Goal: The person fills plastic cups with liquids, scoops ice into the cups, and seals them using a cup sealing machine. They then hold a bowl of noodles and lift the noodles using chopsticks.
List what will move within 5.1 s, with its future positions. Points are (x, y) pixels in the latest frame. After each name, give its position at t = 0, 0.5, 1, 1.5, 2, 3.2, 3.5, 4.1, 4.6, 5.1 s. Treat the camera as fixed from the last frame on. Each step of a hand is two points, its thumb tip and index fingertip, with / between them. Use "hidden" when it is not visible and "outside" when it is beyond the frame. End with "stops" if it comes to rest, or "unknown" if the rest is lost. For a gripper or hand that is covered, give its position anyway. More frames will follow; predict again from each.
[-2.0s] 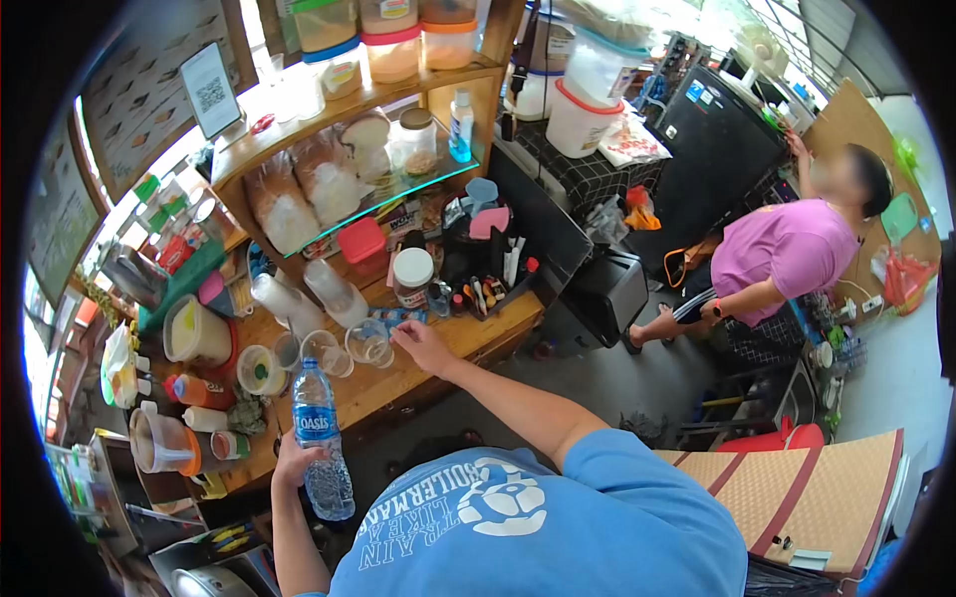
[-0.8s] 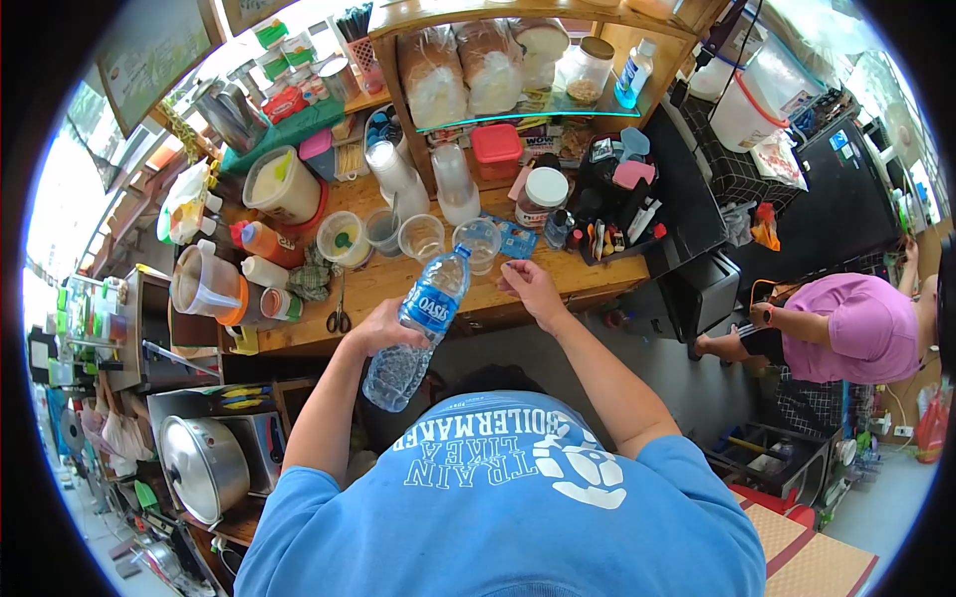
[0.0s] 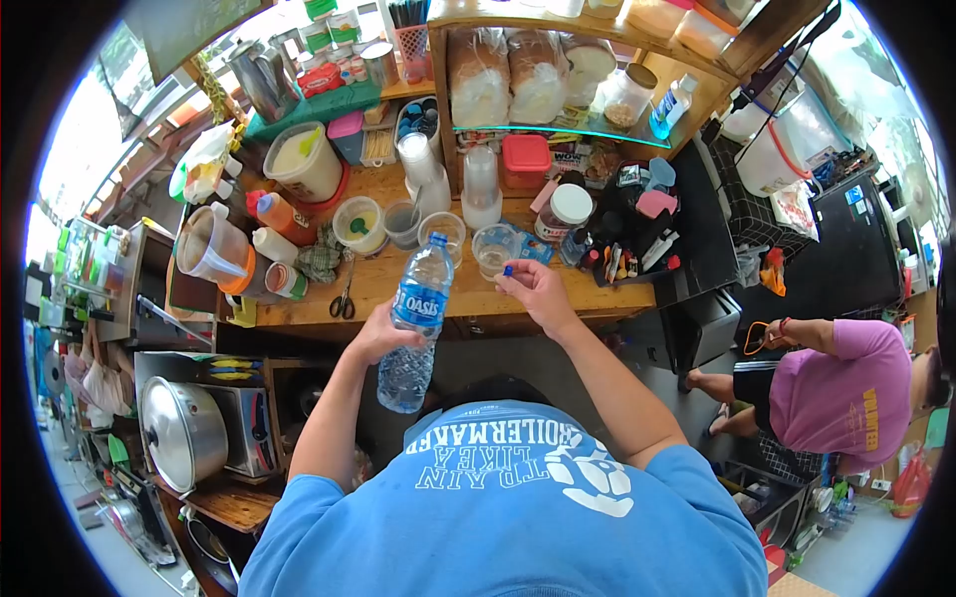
Oasis plastic water bottle: (417, 322) (407, 328) (392, 317) (358, 326) (351, 327) (334, 317) (349, 288) (348, 259) (356, 266) (356, 266)
blue bottle cap: (508, 270) (499, 286) (400, 251) (303, 276) (296, 304) (279, 289) (258, 240) (300, 224) (350, 253) hidden
clear plastic cup: (496, 249) (496, 249) (496, 249) (496, 249) (496, 249) (496, 249) (496, 249) (496, 249) (563, 309) (756, 482)
left hand: (421, 342)/(424, 310) (412, 343)/(417, 318) (407, 349)/(411, 299) (366, 363)/(387, 305) (349, 358)/(385, 310) (337, 351)/(373, 297) (362, 334)/(378, 276) (374, 290)/(361, 254) (399, 358)/(404, 330) (630, 375)/(646, 370)
right hand: (500, 279)/(502, 268) (489, 291)/(488, 283) (447, 262)/(448, 250) (414, 302)/(396, 275) (407, 334)/(396, 305) (381, 321)/(389, 293) (364, 254)/(387, 263) (482, 287)/(521, 273) (529, 317)/(574, 288) (740, 475)/(766, 480)

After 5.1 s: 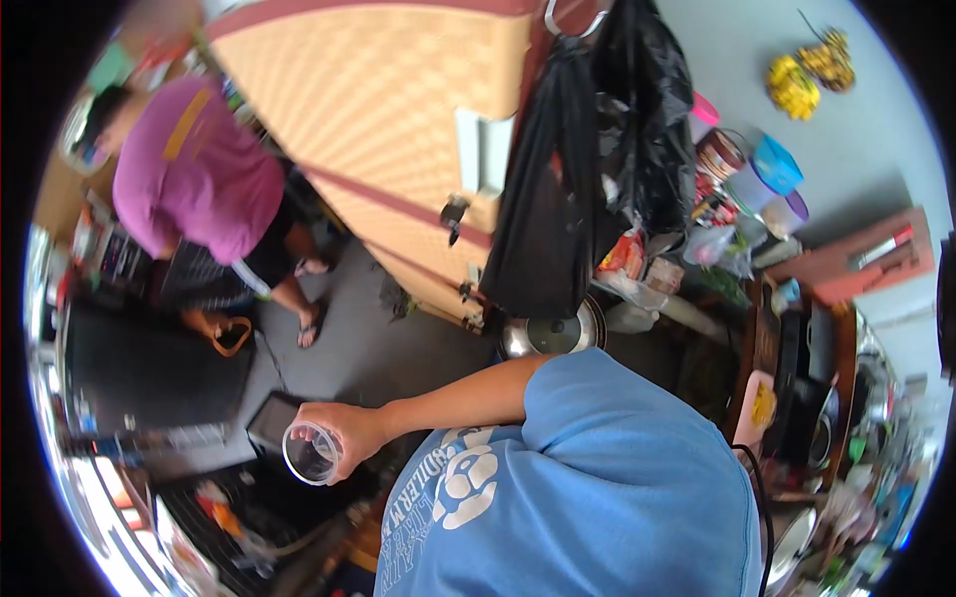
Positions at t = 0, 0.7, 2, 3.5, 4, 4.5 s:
clear plastic cup: (312, 451) (238, 195) (311, 112) (341, 34) (350, 42) (353, 50)
red ice bucket lid: (344, 146) (344, 146) (374, 98) (304, 140) stops
orange plastic ice scoop: hidden hidden hidden (370, 111) (384, 131) (382, 119)
left hand: (402, 521)/(382, 510) (261, 258)/(263, 244) (345, 51)/(351, 40) (382, 134)/(389, 134) (401, 148)/(404, 148) (390, 118)/(392, 117)
right hand: (337, 481)/(295, 436) (230, 232)/(253, 178) (298, 138)/(336, 110) (333, 46)/(373, 28) (337, 60)/(379, 42) (340, 66)/(383, 53)

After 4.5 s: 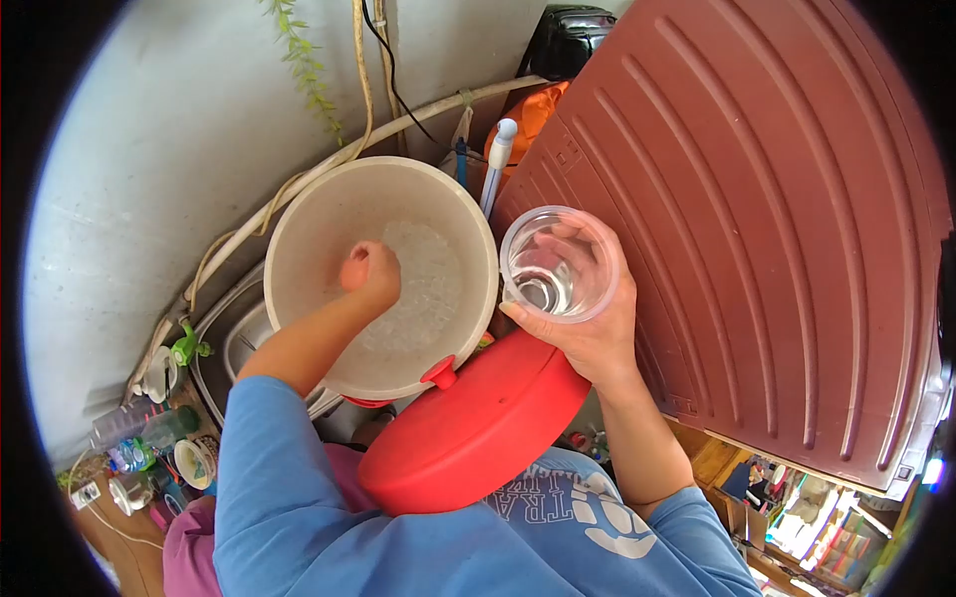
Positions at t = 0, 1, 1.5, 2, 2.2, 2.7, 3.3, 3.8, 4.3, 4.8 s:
clear plastic cup: (556, 269) (533, 264) (530, 264) (509, 254) (493, 256) (401, 263) (376, 276) (389, 273) (429, 311) (422, 328)
orange plastic ice scoop: (354, 270) (363, 278) (406, 273) (406, 269) (371, 251) (313, 243) (295, 230) (249, 192) (376, 310) (376, 310)
left hand: (362, 259)/(360, 255) (346, 280)/(346, 278) (368, 282)/(370, 279) (366, 288)/(368, 282) (330, 291)/(328, 281) (223, 297)/(232, 284) (184, 284)/(196, 269) (172, 276)/(178, 257) (304, 285)/(288, 243) (188, 334)/(182, 331)
right hand: (505, 313)/(564, 214) (494, 308)/(534, 219) (489, 309)/(535, 218) (476, 306)/(508, 209) (468, 303)/(492, 207) (392, 306)/(383, 237) (370, 323)/(349, 239) (383, 320)/(363, 225) (431, 397)/(407, 234) (418, 433)/(407, 251)

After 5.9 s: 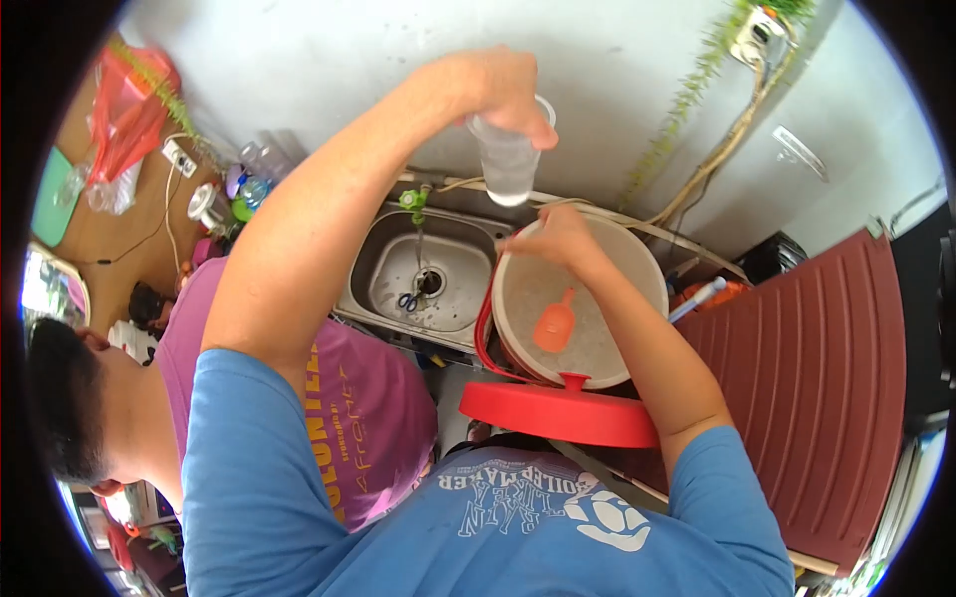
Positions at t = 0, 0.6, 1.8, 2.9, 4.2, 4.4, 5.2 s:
clear plastic cup: (511, 149) (370, 137) (507, 159) (262, 351) (264, 276) (261, 272) hidden
left hand: (536, 140)/(493, 114) (400, 118)/(370, 91) (532, 155)/(491, 119) (264, 355)/(248, 330) (260, 291)/(259, 252) (262, 284)/(255, 245) (183, 463)/(214, 498)
right hand: (503, 229)/(547, 208) (421, 244)/(424, 248) (536, 232)/(533, 228) (559, 237)/(564, 236) (414, 207)/(419, 198) (409, 213)/(417, 203) (323, 425)/(338, 411)

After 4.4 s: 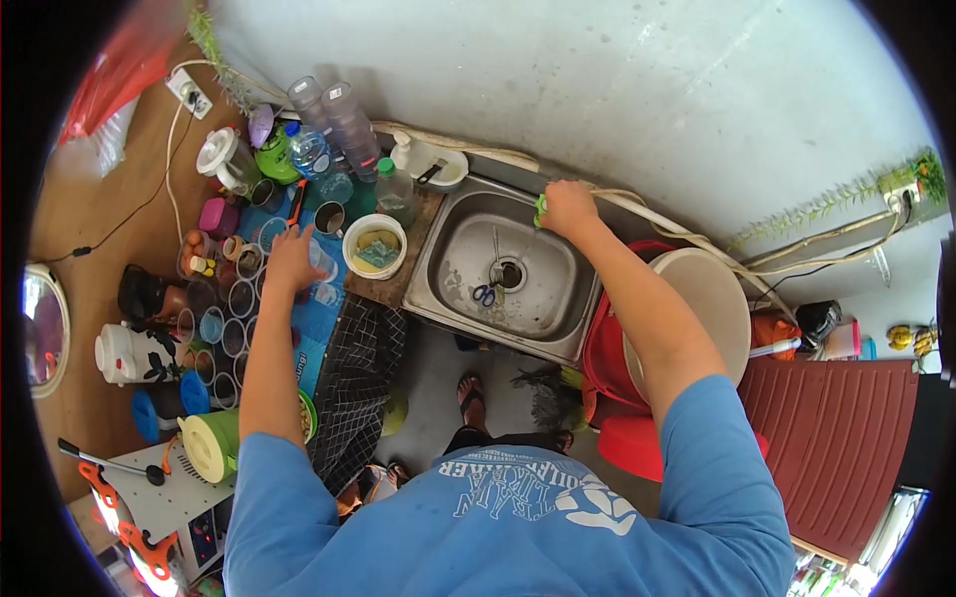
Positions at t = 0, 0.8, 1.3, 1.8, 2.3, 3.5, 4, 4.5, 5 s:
clear plastic cup: hidden hidden outside outside outside (726, 596) (810, 512) (810, 440) (795, 436)
red ice bucket lid: (639, 446) (639, 446) (639, 446) hidden hidden (728, 478) (706, 456) stops
orange plastic ice scoop: (647, 337) (647, 337) (647, 337) (647, 337) (647, 337) (647, 337) (647, 337) (626, 351) (634, 333)
left hand: (320, 279)/(310, 224) outside outside outside outside (727, 534)/(775, 498) (720, 372)/(720, 362) (634, 329)/(636, 326) (635, 329)/(635, 323)
right hand: (546, 218)/(554, 206) (673, 567)/(680, 550) outside outside outside outside/(746, 585) (799, 540)/(838, 502) (810, 428)/(831, 429) (792, 424)/(816, 423)

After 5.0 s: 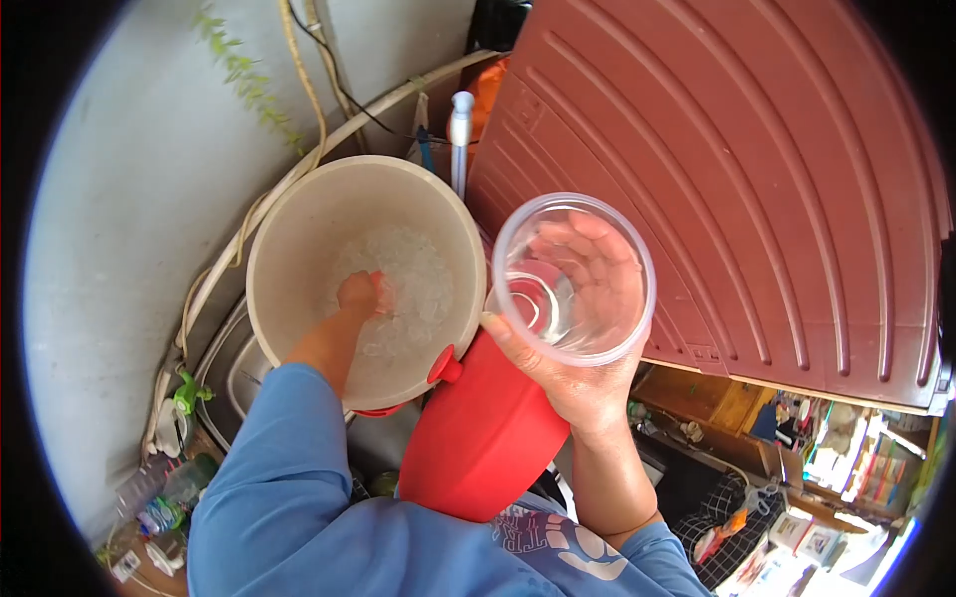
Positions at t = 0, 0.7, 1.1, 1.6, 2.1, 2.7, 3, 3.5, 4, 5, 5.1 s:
clear plastic cup: (566, 284) (530, 267) (434, 235) (360, 241) (360, 231) (615, 203) (859, 498) (646, 511) outside outside outside
red ice bucket lid: (481, 427) (481, 427) (481, 427) (481, 427) (481, 427) (487, 406) (431, 448) (360, 385) outside hidden hidden
orange plastic ice scoop: (378, 293) (377, 271) (271, 238) (238, 256) (171, 224) (373, 324) hidden hidden hidden hidden hidden
left hand: (370, 293)/(366, 286) (364, 274)/(366, 263) (243, 254)/(255, 229) (177, 249)/(194, 227) (107, 224)/(120, 192) (458, 348)/(448, 329) (391, 446)/(384, 429) (362, 255)/(351, 250) (246, 584)/(239, 581) outside outside
right hand: (483, 338)/(577, 218) (485, 342)/(526, 199) (421, 292)/(417, 189) (351, 300)/(330, 221) (348, 287)/(330, 191) (645, 428)/(635, 38) unknown

